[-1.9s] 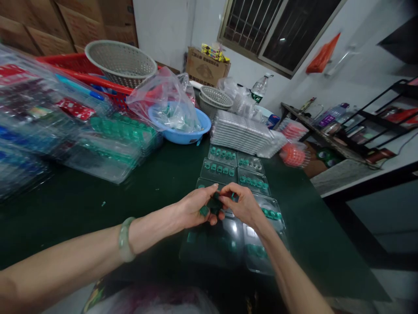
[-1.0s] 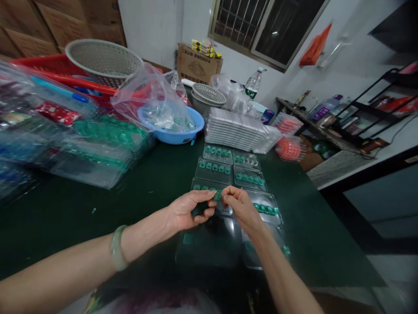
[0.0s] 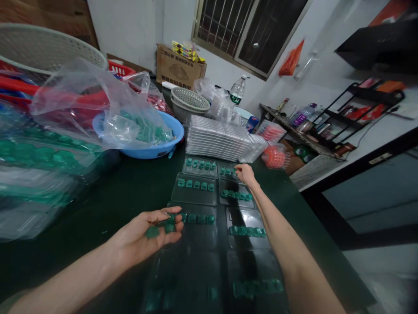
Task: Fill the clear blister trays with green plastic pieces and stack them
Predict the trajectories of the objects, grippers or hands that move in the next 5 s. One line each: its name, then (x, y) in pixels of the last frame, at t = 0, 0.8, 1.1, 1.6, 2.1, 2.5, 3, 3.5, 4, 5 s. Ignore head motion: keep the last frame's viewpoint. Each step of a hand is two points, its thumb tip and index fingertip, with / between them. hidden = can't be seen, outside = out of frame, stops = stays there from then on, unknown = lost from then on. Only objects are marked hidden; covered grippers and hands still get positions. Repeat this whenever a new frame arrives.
handful of green plastic pieces: (162, 227) (170, 225) (179, 234) (178, 259) hidden hidden hidden (180, 264) (191, 238) (180, 216)
small green plastic piece: hidden hidden (188, 232) (200, 237) (203, 240) (200, 240) (199, 248) (201, 250) (209, 231) (237, 174)
left hand: (171, 219)/(178, 208) (174, 205)/(183, 211) (183, 210)/(193, 217) (198, 241)/(199, 238) (200, 245)/(201, 244) (199, 242)/(197, 244) (199, 242)/(198, 245) (201, 240)/(193, 246) (209, 223)/(205, 225) (192, 202)/(197, 206)
right hand: (234, 169)/(235, 168) (213, 193)/(209, 186) (189, 244)/(186, 238) (204, 239)/(201, 231) (202, 251)/(208, 238) (202, 251)/(205, 244) (201, 250)/(203, 245) (209, 248)/(212, 249) (216, 235)/(213, 231) (241, 174)/(239, 173)

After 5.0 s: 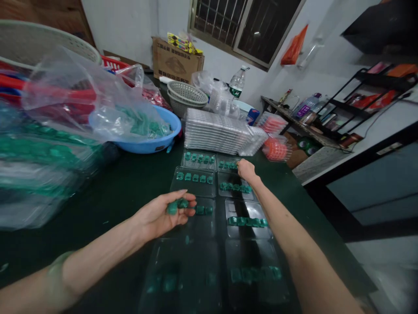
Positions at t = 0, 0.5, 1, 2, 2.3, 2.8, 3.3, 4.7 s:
handful of green plastic pieces: (177, 206) (185, 215) hidden hidden (181, 255) (185, 243) (195, 227) (151, 213)
small green plastic piece: hidden (192, 213) (202, 220) (199, 242) (210, 242) (208, 233) (213, 220) (237, 170)
left hand: (189, 192)/(194, 196) (186, 189)/(202, 200) (203, 222)/(204, 223) (201, 238)/(207, 234) (205, 241)/(210, 244) (207, 221)/(202, 229) (213, 210)/(208, 216) (167, 199)/(171, 196)
right hand: (241, 166)/(240, 165) (198, 218)/(192, 211) (208, 222)/(203, 218) (202, 250)/(206, 249) (214, 240)/(217, 241) (212, 245)/(211, 232) (219, 226)/(216, 220) (237, 175)/(235, 173)

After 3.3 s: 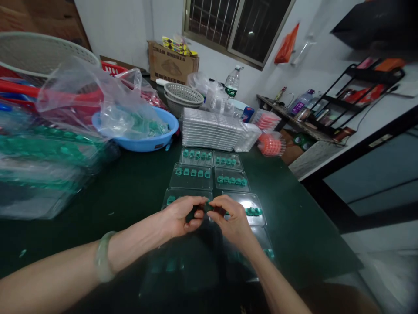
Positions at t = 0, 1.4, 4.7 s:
handful of green plastic pieces: (192, 214) (152, 202) hidden
small green plastic piece: (208, 207) (230, 164) hidden
left hand: (208, 198)/(204, 204) (166, 190)/(170, 188) (110, 99)/(118, 102)
right hand: (213, 211)/(210, 206) (230, 169)/(229, 167) outside/(264, 305)

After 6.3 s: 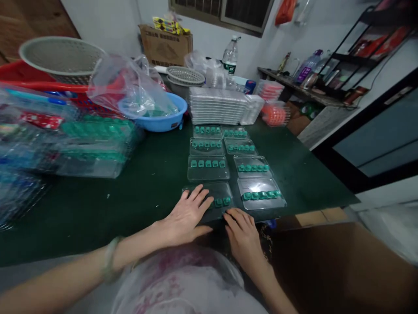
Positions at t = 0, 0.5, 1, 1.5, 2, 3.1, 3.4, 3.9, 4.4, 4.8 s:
clear blister tray with green pieces: (210, 200) (200, 209) (199, 204) (198, 203) (251, 188) (238, 211) (225, 215) (213, 209) (224, 213) (221, 213)
clear blister tray with green pieces: (261, 194) (256, 192) (250, 194) (252, 192) (256, 199) (241, 215) (227, 219) (213, 212) (224, 216) (221, 215)
left hand: (210, 229)/(214, 200) (204, 229)/(212, 193) (211, 229)/(216, 191) (209, 221)/(216, 187) (262, 208)/(271, 175) (239, 236)/(256, 197) (223, 242)/(238, 199) (225, 189)/(230, 175) (215, 186)/(213, 190) (213, 185)/(209, 189)
right hand: (229, 226)/(221, 217) (287, 196)/(285, 190) (287, 200)/(283, 196) (260, 200)/(260, 202) (293, 211)/(288, 204) (271, 223)/(268, 216) (254, 223)/(255, 218) (242, 193)/(235, 186) (227, 177)/(223, 172) (230, 187)/(225, 189)

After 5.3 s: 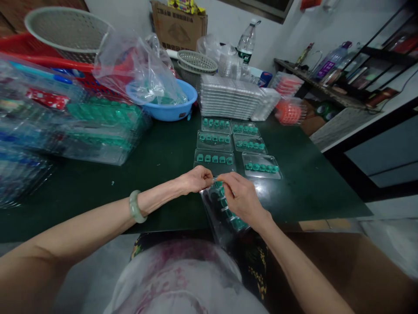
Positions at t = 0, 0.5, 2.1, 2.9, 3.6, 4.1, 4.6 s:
clear blister tray with green pieces: (226, 209) (221, 221) (221, 160) (216, 155) (218, 165) (220, 169) (219, 174)
clear blister tray with green pieces: (226, 212) (221, 223) (221, 163) (216, 157) (218, 166) (220, 171) (219, 176)
clear blister tray with green pieces: (214, 161) (214, 161) (214, 161) (214, 161) (217, 170) (219, 174) (218, 179)
left hand: (217, 182)/(214, 186) (211, 184)/(212, 187) (199, 152)/(197, 154) (210, 159)/(203, 139) (215, 183)/(224, 149) (210, 188)/(226, 156) (207, 195)/(226, 159)
right hand: (229, 186)/(219, 183) (215, 191)/(212, 193) unknown

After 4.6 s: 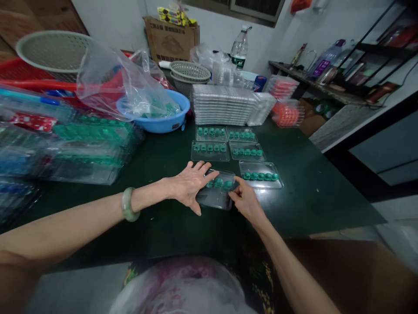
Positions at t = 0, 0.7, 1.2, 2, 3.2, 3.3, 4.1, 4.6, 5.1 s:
clear blister tray with green pieces: (214, 189) (211, 197) (167, 228) (41, 217) (47, 220) stops
clear blister tray with green pieces: (214, 191) (214, 198) (170, 229) (27, 223) (48, 222) stops
clear blister tray with green pieces: (214, 193) (212, 200) (169, 232) (36, 224) (49, 225) stops
clear blister tray with green pieces: (210, 151) (210, 151) (210, 151) (208, 153) (181, 208) (177, 212) (160, 225) (177, 205) (213, 194)
clear blister tray with green pieces: (260, 175) (260, 175) (260, 175) (260, 175) (225, 179) (220, 178) (206, 181) (220, 201) (214, 213)
left hand: (202, 214)/(221, 172) (204, 215)/(216, 178) (155, 260)/(177, 200) (47, 221)/(71, 185) (168, 230)/(180, 193) (162, 238)/(173, 198) (137, 254)/(155, 206) (153, 233)/(174, 187) (189, 198)/(222, 179)
right hand: (233, 192)/(233, 178) (228, 192)/(231, 191) (194, 215)/(202, 218) (200, 163)/(196, 162) (251, 184)/(248, 187) (245, 186)/(242, 186) (217, 200)/(214, 197) (239, 183)/(230, 185) (253, 185)/(248, 183)

